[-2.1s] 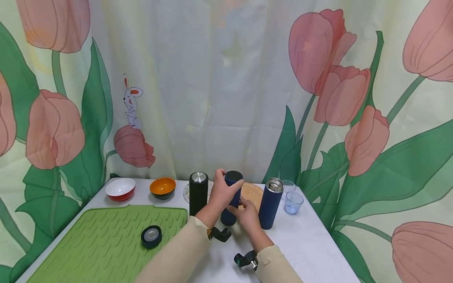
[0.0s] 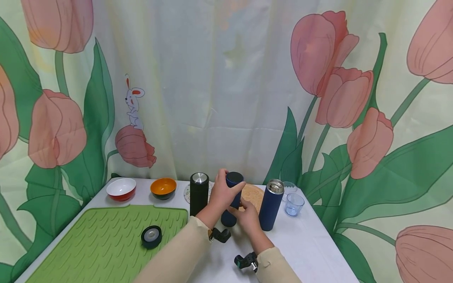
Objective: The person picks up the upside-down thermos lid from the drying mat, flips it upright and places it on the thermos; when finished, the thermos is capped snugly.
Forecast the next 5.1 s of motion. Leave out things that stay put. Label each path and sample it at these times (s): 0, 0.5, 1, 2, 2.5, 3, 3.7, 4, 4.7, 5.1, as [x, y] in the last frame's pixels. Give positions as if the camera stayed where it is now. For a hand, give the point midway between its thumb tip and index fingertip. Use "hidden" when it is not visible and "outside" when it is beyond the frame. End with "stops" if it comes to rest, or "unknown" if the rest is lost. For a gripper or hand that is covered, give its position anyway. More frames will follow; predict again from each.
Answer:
left hand: [239, 177] [239, 178] [239, 179] [240, 180] [239, 180] [239, 181] [238, 181] [232, 195] [223, 233] [204, 226]

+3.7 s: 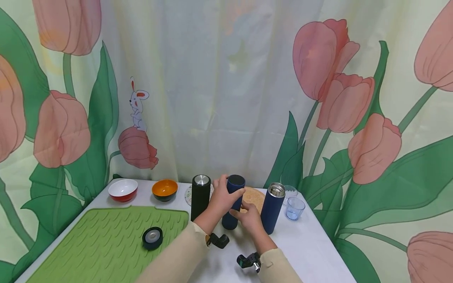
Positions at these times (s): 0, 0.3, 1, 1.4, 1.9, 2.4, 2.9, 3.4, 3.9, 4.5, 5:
navy thermos lid with steel top: [152, 237] [152, 237] [152, 237] [152, 237] [152, 237] [152, 237] [152, 237] [154, 236] [155, 235] [170, 230] [178, 232]
left hand: [239, 184] [233, 197] [225, 235] [205, 228] [187, 224] [173, 221] [167, 234] [158, 241] [155, 241] [171, 234] [181, 237]

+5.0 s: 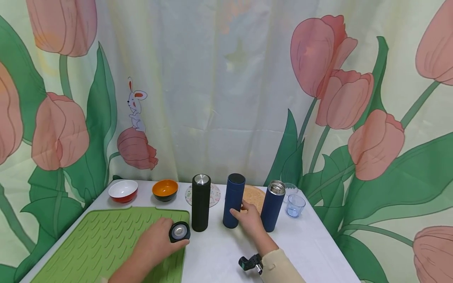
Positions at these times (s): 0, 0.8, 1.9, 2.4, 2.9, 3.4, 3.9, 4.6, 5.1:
navy thermos lid with steel top: [179, 232] [189, 234] [209, 235] [218, 237] [220, 233] [217, 236] [216, 228] [220, 231] [218, 232]
left hand: [182, 236] [192, 239] [215, 242] [224, 244] [222, 234] [219, 233] [220, 230] [223, 233] [222, 234]
right hand: [239, 205] [242, 210] [227, 228] [222, 237] [222, 236] [222, 238] [230, 221] [227, 232] [272, 200]

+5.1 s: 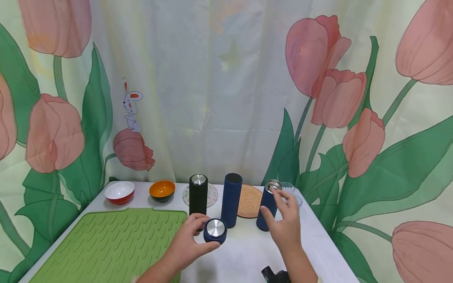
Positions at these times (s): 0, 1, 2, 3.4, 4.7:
navy thermos lid with steel top: [215, 231] [213, 230] [238, 230] [274, 180] [274, 184]
left hand: [220, 234] [217, 234] [242, 232] [278, 182] [279, 183]
right hand: [269, 199] [287, 199] [277, 204] stops

